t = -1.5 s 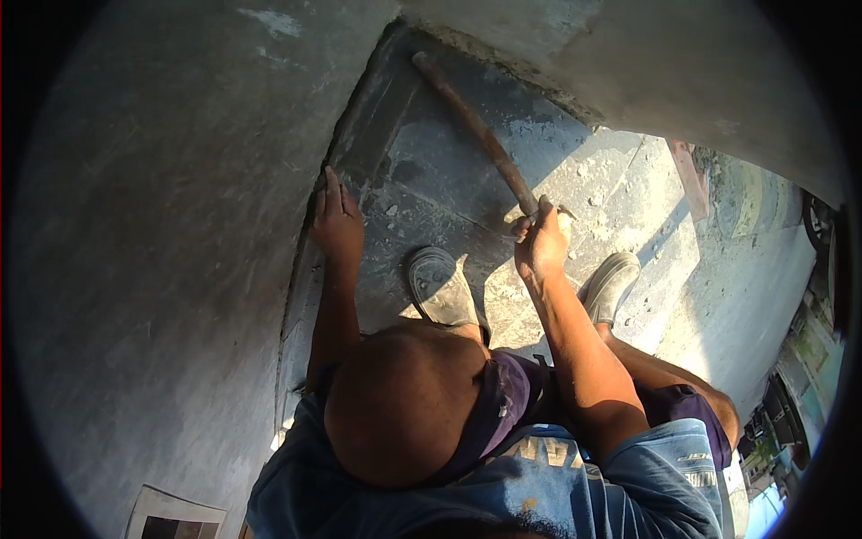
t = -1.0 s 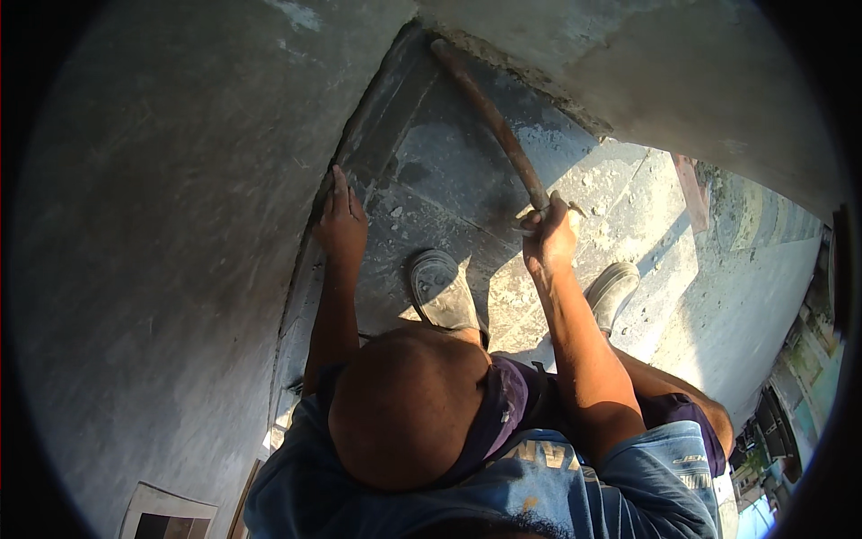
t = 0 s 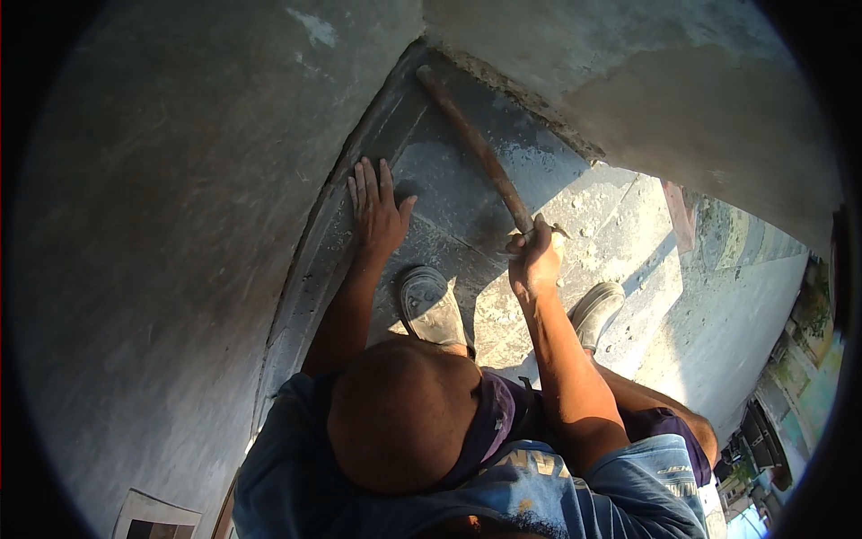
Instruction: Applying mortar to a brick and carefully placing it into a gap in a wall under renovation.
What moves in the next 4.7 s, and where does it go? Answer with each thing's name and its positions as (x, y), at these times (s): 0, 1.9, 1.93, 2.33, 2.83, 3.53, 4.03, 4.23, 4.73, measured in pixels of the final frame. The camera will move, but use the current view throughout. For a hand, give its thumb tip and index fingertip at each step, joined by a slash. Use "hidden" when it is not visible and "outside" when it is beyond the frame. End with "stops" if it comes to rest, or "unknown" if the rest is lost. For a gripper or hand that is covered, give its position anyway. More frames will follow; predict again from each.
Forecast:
wooden-handled hammer: (489, 160) (486, 153) (487, 153) (492, 152) (485, 150) (481, 168) (469, 185) (464, 188) (494, 177)
right hand: (541, 219)/(538, 228) (543, 217)/(540, 226) (542, 218)/(540, 227) (538, 221)/(538, 228) (540, 219)/(538, 225) (541, 236)/(535, 242) (533, 244)/(528, 251) (527, 246)/(523, 252) (546, 241)/(537, 245)

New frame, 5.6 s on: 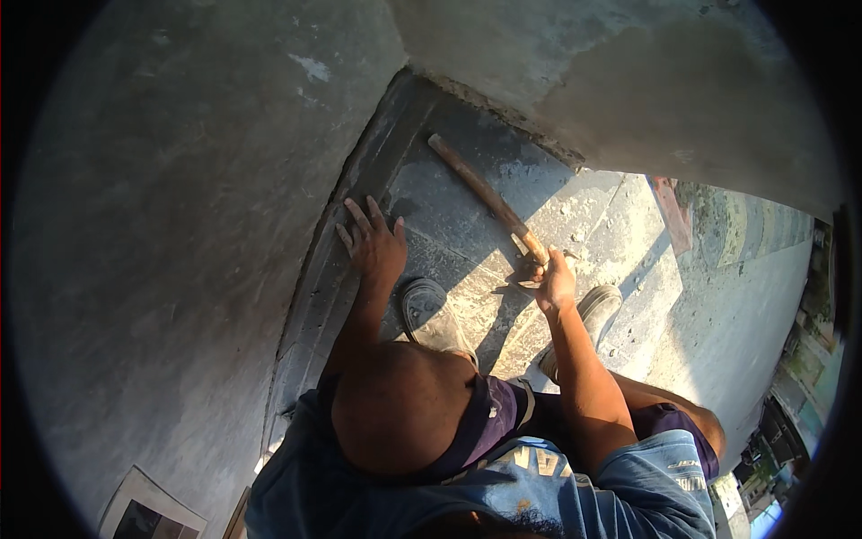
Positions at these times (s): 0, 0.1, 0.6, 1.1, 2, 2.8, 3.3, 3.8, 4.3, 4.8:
wooden-handled hammer: (493, 201) (475, 207) (451, 218) (451, 234) (462, 204) (465, 180) (503, 242) (508, 236) (505, 236) (502, 241)
left hand: (397, 223)/(364, 199) (405, 220)/(370, 197) (406, 223)/(369, 200) (387, 235)/(357, 209) (378, 238)/(348, 208) unknown
right hand: (548, 247)/(546, 254) (544, 247)/(543, 252) (527, 247)/(529, 249) (519, 261)/(522, 265) (518, 248)/(517, 253) (510, 228)/(507, 236) (575, 236)/(579, 234) (583, 225)/(601, 222) (577, 225)/(600, 221) (583, 215)/(612, 209)

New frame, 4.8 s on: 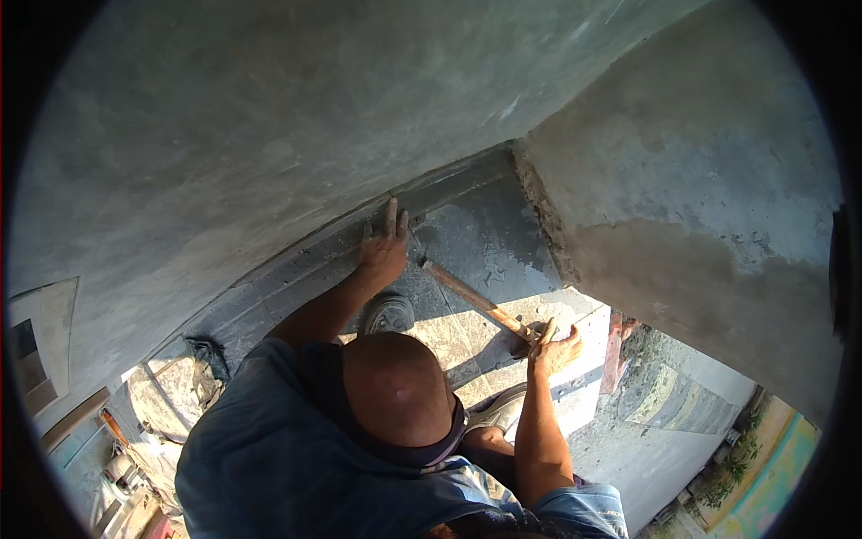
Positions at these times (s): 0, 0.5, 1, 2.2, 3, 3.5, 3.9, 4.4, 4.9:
left hand: (399, 245)/(401, 212) (399, 243)/(399, 207) (380, 247)/(384, 217) unknown

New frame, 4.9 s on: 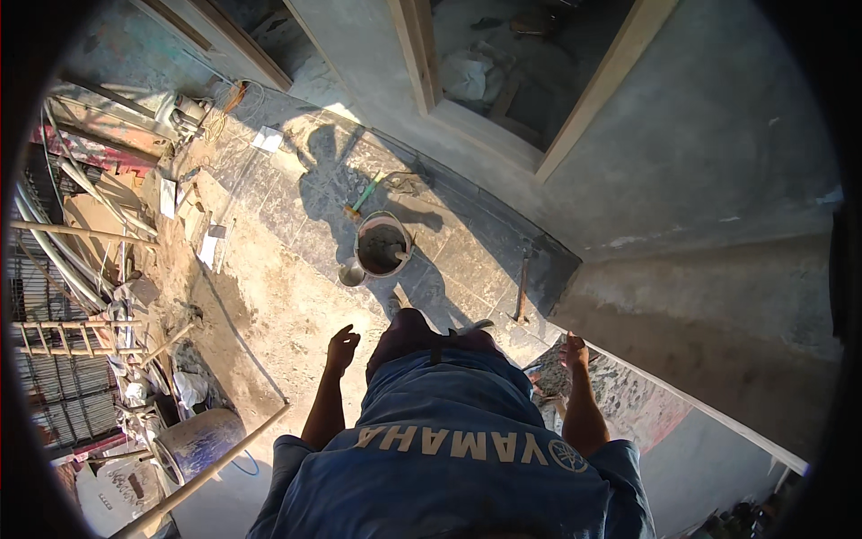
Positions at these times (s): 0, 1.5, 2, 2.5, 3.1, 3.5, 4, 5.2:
left hand: (358, 338)/(352, 328) (252, 302)/(254, 306) (234, 280)/(238, 288) (178, 180)/(175, 183) (205, 191)/(201, 198) (207, 171)/(207, 172) (221, 159)/(217, 161) (284, 39)/(296, 35)
right hand: (568, 331)/(565, 340) (281, 134)/(292, 139) (315, 123)/(325, 118) (245, 124)/(254, 128) (301, 130)/(308, 139) (305, 100)/(312, 107) (337, 118)/(342, 128) (295, 42)/(312, 43)

